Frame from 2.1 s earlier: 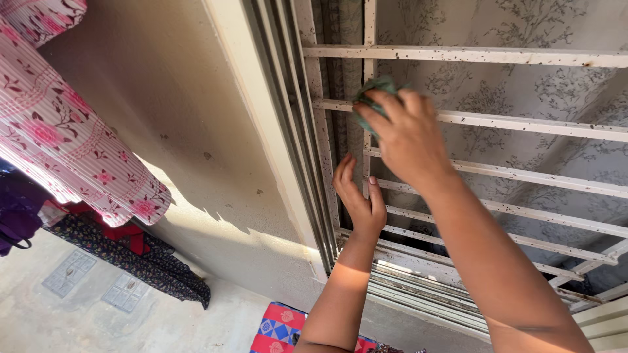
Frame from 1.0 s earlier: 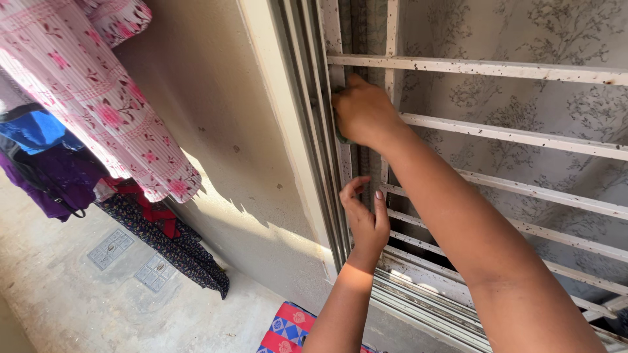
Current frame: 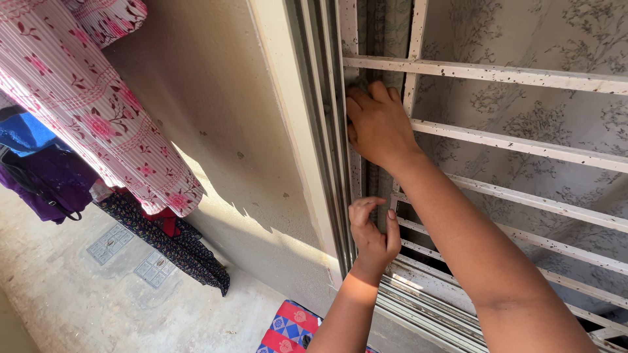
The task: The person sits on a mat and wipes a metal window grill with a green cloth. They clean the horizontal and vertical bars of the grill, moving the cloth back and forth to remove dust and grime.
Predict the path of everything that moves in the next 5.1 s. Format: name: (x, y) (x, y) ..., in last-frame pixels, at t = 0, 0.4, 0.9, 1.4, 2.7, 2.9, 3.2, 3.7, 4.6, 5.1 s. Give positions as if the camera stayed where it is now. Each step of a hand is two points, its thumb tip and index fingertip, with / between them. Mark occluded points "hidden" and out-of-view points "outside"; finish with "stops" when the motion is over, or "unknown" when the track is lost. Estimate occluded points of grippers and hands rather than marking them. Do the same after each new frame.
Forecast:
green cloth: (357, 84) (348, 185) (339, 286) (387, 286) (396, 111) (422, 151) (401, 246) (431, 198) outside (542, 210)
left hand: (388, 210)/(375, 202) (363, 217)/(350, 208) (316, 230)/(309, 222) (328, 238)/(320, 228) (404, 267)/(397, 234) (375, 262)/(362, 233) (358, 252)/(344, 231) (368, 253)/(353, 230) (483, 227)/(485, 195) (530, 198)/(520, 171)
right hand: (352, 124)/(345, 102) (358, 125)/(354, 109) (342, 287)/(332, 277) (364, 249)/(363, 229) (379, 125)/(371, 117) (412, 166)/(402, 161) (408, 228)/(405, 206) (440, 191)/(434, 175) outside (536, 235)/(528, 203)

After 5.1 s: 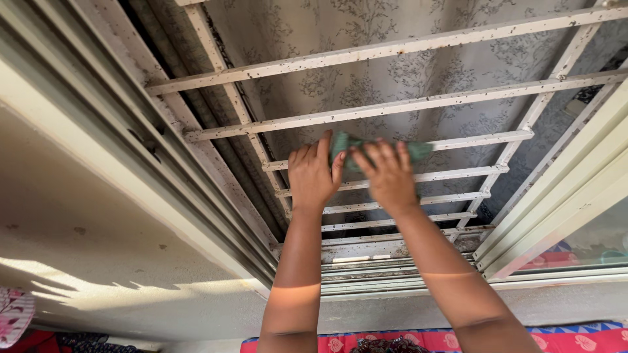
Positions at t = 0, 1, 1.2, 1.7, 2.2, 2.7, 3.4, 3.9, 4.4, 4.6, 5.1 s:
green cloth: (368, 149) (456, 193) (450, 190) (340, 214) (457, 193) (357, 203) (492, 232) (407, 215) (417, 219) (462, 209) (358, 210)
left hand: (343, 149)/(328, 131) (336, 148)/(329, 154) (334, 149)/(327, 159) (332, 153)/(326, 160) (337, 198)/(334, 193) (328, 207)/(324, 186) (350, 225)/(341, 212) (351, 224)/(342, 216) (345, 222)/(341, 217) (348, 221)/(342, 217) (340, 225)/(340, 208)
right hand: (375, 169)/(356, 149) (451, 202)/(454, 168) (453, 187)/(459, 168) (346, 203)/(336, 193) (466, 194)/(466, 175) (335, 205)/(330, 184) (503, 239)/(516, 217) (402, 219)/(405, 202) (423, 217)/(415, 201) (464, 219)/(465, 199) (362, 226)/(348, 212)

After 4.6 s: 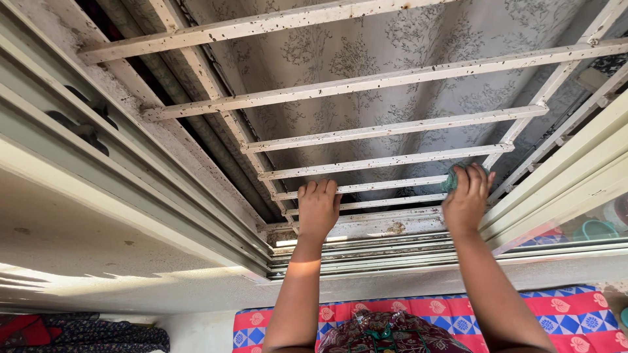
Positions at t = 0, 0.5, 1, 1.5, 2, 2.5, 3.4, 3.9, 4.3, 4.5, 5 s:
green cloth: (456, 178) (350, 183) (475, 207) (392, 203) (402, 216) (370, 209) (406, 242) (452, 252) (417, 267) (455, 248) (439, 245)
left hand: (340, 194)/(333, 190) (332, 198)/(331, 181) (332, 207)/(325, 188) (341, 231)/(332, 204) (336, 232)/(330, 205) (343, 232)/(331, 204) (355, 250)/(343, 229) (354, 247)/(341, 234) (352, 245)/(338, 231) (354, 246)/(339, 232) (338, 290)/(324, 279)
right hand: (458, 188)/(459, 168) (354, 199)/(340, 185) (476, 216)/(493, 200) (394, 219)/(393, 194) (406, 218)/(403, 202) (377, 227)/(371, 209) (423, 234)/(426, 219) (450, 260)/(455, 242) (425, 262)/(422, 241) (455, 259)/(458, 248) (438, 256)/(438, 230)

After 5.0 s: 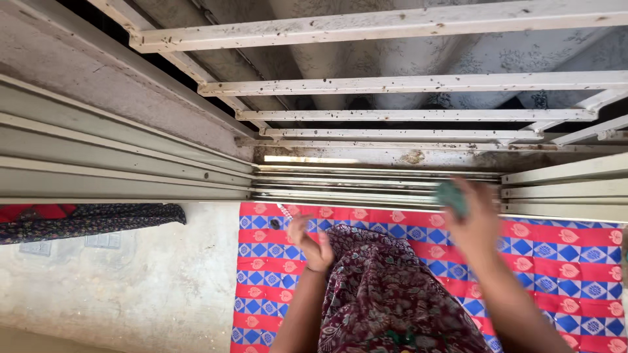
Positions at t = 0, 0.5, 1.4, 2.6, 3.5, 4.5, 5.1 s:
green cloth: (451, 198) (409, 209) (379, 195) (402, 235) (433, 229) (432, 217) (346, 205)
thin white strip: hidden hidden hidden hidden hidden (398, 171) (347, 169)
left hand: (322, 230)/(307, 218) (355, 212)/(340, 210) (359, 207)/(348, 189) (351, 193)/(339, 197) (370, 195)/(363, 197) (372, 178)/(371, 176) (315, 194)/(311, 188)
right hand: (447, 210)/(456, 181) (371, 195)/(368, 187) (386, 188)/(391, 170) (386, 213)/(388, 189) (428, 215)/(432, 203) (444, 200)/(429, 176) (347, 196)/(337, 178)

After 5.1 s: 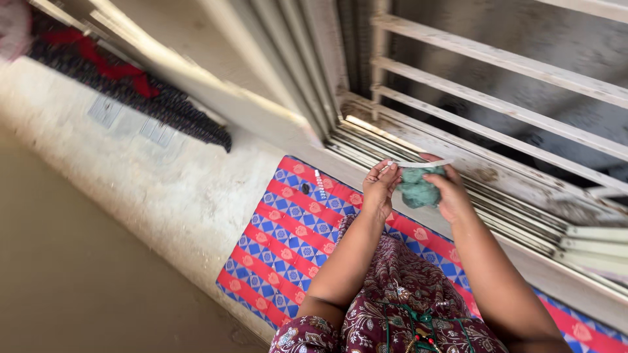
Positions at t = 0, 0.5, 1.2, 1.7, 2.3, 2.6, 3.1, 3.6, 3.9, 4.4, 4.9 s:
green cloth: (420, 186) (287, 185) (301, 180) (402, 176) (398, 186) (399, 186) (398, 189) (394, 175) (353, 140) (403, 157) (411, 168)
thin white strip: (420, 164) (296, 156) (290, 174) (285, 185) stops
left hand: (393, 166)/(389, 161) (257, 179)/(255, 178) (289, 167)/(287, 165) (356, 163)/(337, 149) (361, 158)/(349, 149) (358, 156)/(334, 148) (359, 157)/(342, 160) (361, 157)/(342, 158) (357, 158)/(344, 156) (357, 162)/(352, 157) (349, 156)/(339, 140)
right hand: (426, 179)/(424, 160) (282, 170)/(276, 164) (297, 177)/(288, 166) (398, 169)/(391, 150) (381, 171)/(370, 148) (383, 172)/(375, 150) (381, 172)/(375, 151) (384, 158)/(382, 139) (354, 148)/(351, 126) (398, 136)/(390, 129) (413, 158)/(411, 152)

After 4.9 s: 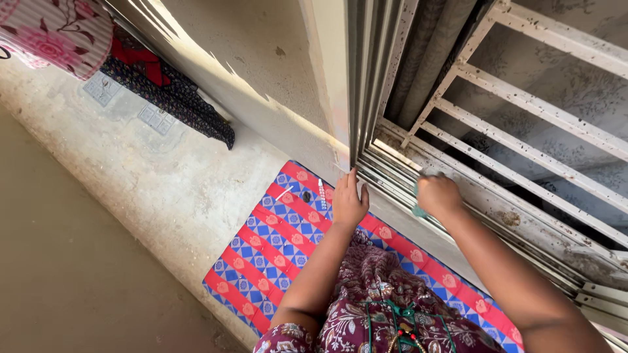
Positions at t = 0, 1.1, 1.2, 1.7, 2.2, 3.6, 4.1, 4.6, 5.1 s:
green cloth: (422, 201) (373, 157) (396, 163) (426, 181) (541, 242) (513, 226) (581, 251) (559, 244) (544, 238)
left hand: (364, 185)/(355, 167) (373, 188)/(372, 167) (371, 186)/(369, 166) (388, 188)/(388, 171) (438, 196)/(444, 176) (458, 203)/(463, 183) (508, 239)/(520, 219) (509, 233)/(518, 213) (505, 235)/(517, 215)
right hand: (426, 191)/(424, 185) (377, 165)/(372, 151) (401, 177)/(398, 167) (392, 174)/(391, 162) (535, 242)/(538, 237) (518, 229)/(524, 226) (558, 253)/(575, 249) (533, 233)/(549, 239) (554, 239)/(574, 231)

